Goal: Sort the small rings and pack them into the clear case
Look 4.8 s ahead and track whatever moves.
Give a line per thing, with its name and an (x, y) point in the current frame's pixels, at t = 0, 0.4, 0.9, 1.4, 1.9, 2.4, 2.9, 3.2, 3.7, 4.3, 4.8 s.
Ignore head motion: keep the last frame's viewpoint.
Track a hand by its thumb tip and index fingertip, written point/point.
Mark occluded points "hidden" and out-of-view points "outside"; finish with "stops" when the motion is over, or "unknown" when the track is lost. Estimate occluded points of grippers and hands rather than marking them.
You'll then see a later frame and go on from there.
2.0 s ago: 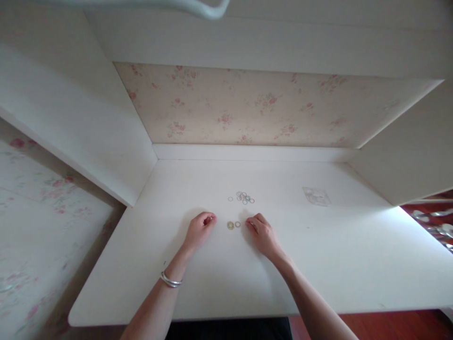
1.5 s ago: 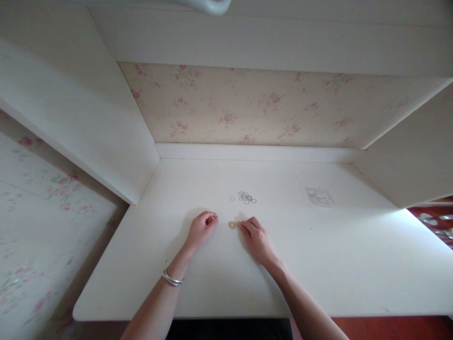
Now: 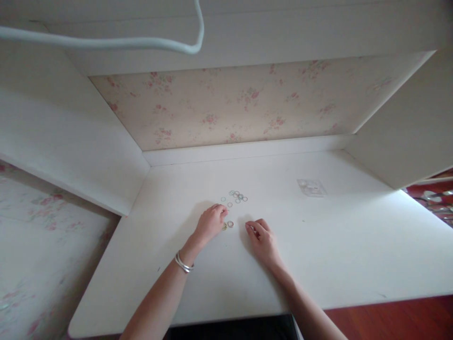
small pink ring: (229, 204) (229, 204) (229, 204) (228, 205) (232, 221) (229, 225) (229, 225) (229, 225) (229, 225) hidden hidden
left hand: (226, 212)/(228, 214) (231, 225)/(233, 226) (213, 218)/(215, 218) (206, 219)/(208, 219) (208, 221)/(210, 221) stops
right hand: (249, 227)/(245, 226) (249, 227)/(245, 227) (246, 224)/(242, 224) (232, 209)/(229, 209) (236, 220)/(233, 222) (232, 227)/(229, 228) (239, 205)/(237, 201) (235, 198)/(235, 200) (233, 212)/(231, 214) (233, 224)/(231, 227) (245, 203)/(242, 201)

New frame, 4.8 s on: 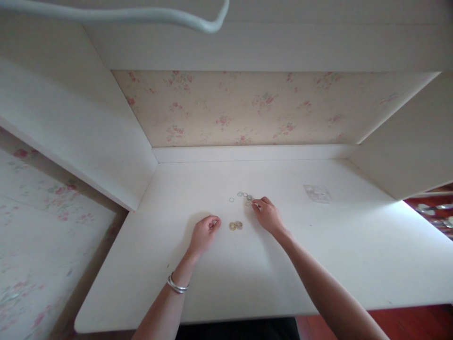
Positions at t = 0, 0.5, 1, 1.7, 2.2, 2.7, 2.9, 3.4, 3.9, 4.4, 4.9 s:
small dark ring: (249, 197) (249, 198) (250, 202) (249, 221) (247, 225) (248, 226) (248, 226) (248, 226) (248, 226) hidden hidden
small dark ring: hidden hidden hidden (250, 209) (250, 209) (250, 209) (250, 209) (250, 209) (249, 215) (248, 225) (247, 226)
left hand: (220, 222)/(221, 223) (220, 221)/(220, 222) (220, 221)/(220, 223) (220, 221)/(220, 223) (220, 220)/(220, 221) (246, 211)/(245, 212) (252, 208)/(252, 208) (250, 210)/(250, 213) (251, 215)/(250, 218) (250, 226)/(250, 229) (220, 224)/(219, 225)
right hand: (254, 205)/(251, 203) (251, 200)/(249, 203) (252, 203)/(250, 206) (252, 223)/(248, 223) (252, 229)/(247, 229) (259, 230)/(253, 231) (266, 224)/(260, 225) (266, 222)/(261, 224) (266, 223)/(259, 225) (264, 223)/(259, 225) (256, 210)/(252, 205)

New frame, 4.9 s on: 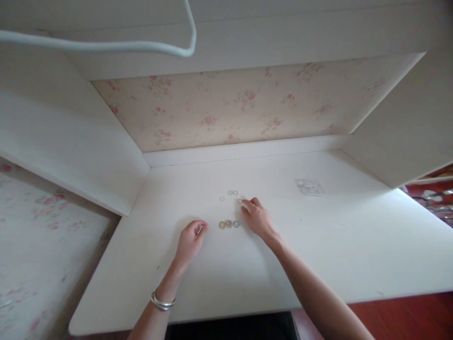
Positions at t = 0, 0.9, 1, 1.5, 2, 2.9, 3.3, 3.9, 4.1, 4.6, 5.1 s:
small dark ring: (240, 200) (239, 219) (236, 223) (236, 224) (236, 224) hidden hidden hidden hidden hidden hidden
small dark ring: (247, 201) (247, 201) (247, 201) (246, 202) (244, 213) (235, 223) (236, 222) (236, 222) (236, 222) (236, 222) hidden
small dark ring: (235, 193) (235, 193) (235, 193) (235, 193) (235, 193) (235, 193) (235, 193) (235, 193) (236, 193) (238, 207) (237, 221)
left hand: (207, 224)/(207, 225) (204, 226)/(206, 227) (204, 227)/(206, 228) (204, 227)/(206, 228) (205, 227)/(207, 229) (205, 227)/(208, 229) (205, 227)/(208, 228) (235, 197)/(236, 196) (237, 196)/(236, 198) (236, 207)/(236, 210) (237, 220)/(237, 225)
right hand: (244, 208)/(241, 203) (240, 219)/(237, 221) (238, 224)/(236, 226) (248, 208)/(245, 204) (245, 213)/(242, 214) (237, 225)/(235, 226) (241, 224)/(238, 224) (258, 222)/(255, 224) stops

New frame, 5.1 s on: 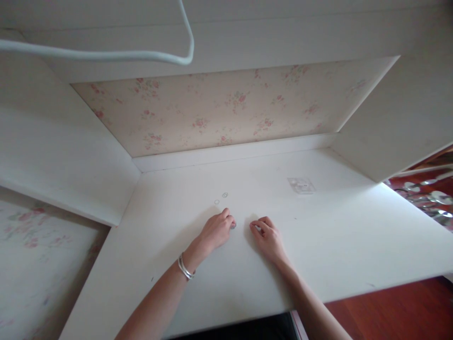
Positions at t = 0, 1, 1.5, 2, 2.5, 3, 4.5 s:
small green ring: (225, 195) (225, 195) (229, 201) (240, 221) stops
small green ring: hidden hidden hidden (226, 200) (226, 200) (230, 203) (239, 223)
left hand: (233, 224)/(233, 228) (192, 224)/(195, 224) (192, 224)/(196, 224) (194, 225)/(196, 224) (195, 225)/(197, 224) (193, 225)/(197, 224) (214, 215)/(216, 213)
right hand: (253, 225)/(250, 226) (230, 203)/(227, 199) (231, 203)/(229, 204) (244, 222)/(241, 222) (246, 220)/(239, 216) (232, 205)/(231, 206) (262, 229)/(259, 228)

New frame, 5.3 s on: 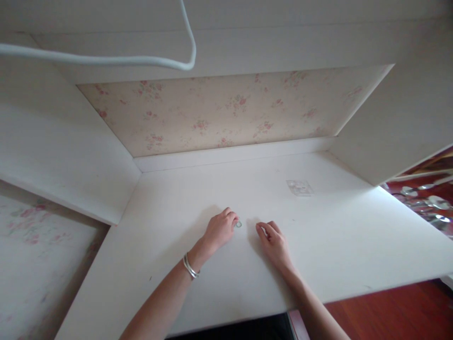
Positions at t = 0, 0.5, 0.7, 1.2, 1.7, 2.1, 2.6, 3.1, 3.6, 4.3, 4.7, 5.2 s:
clear compartment case: (300, 188) (300, 188) (300, 188) (300, 188) (292, 187) (235, 200) (216, 207) (217, 208) (218, 208) (218, 210) (218, 206) (219, 206)
clear case lid: (300, 186) (300, 186) (300, 186) (300, 186) (292, 185) (234, 199) (216, 205) (218, 206) (219, 206) (224, 202) (252, 198) (265, 201)
left hand: (236, 220)/(238, 222) (240, 223)/(241, 227) (227, 214)/(229, 214) (203, 228)/(205, 230) (202, 230)/(205, 232) (217, 227)/(208, 208) (216, 216)/(208, 198) (220, 216)/(212, 197) (222, 216)/(215, 197) (222, 218)/(214, 198) (220, 215)/(211, 195) (220, 216)/(214, 197)
right hand: (259, 228)/(255, 227) (260, 228)/(256, 227) (261, 226)/(258, 226) (292, 193)/(299, 187) (290, 189)/(301, 183) (233, 206)/(236, 195) (217, 215)/(220, 202) (221, 213)/(223, 203) (224, 213)/(224, 204) (232, 204)/(229, 205) (261, 195)/(258, 199) (274, 202)/(273, 204)

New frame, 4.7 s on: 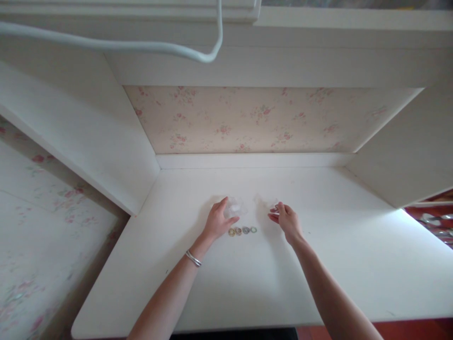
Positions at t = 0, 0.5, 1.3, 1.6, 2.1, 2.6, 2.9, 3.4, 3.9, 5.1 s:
clear case lid: (269, 205) (282, 210) stops
small yellow ring: hidden hidden hidden hidden (231, 231) (233, 231) (233, 230) (234, 229) (235, 205) (231, 205)
left hand: (237, 218)/(229, 198) (235, 219)/(231, 200) (226, 218)/(224, 206) (217, 223)/(219, 223) (225, 230)/(227, 231) (232, 235)/(235, 234) (233, 236)/(235, 232) (232, 231)/(234, 232) (233, 206)/(235, 206) (219, 227)/(222, 227)
right hand: (279, 203)/(274, 207) (292, 211)/(289, 214) (285, 223)/(284, 222) (275, 222)/(272, 221) (267, 224)/(264, 225) (267, 225)/(263, 226) (268, 225)/(263, 225) (267, 225)/(263, 226) (268, 225)/(263, 225) (233, 233)/(230, 236)

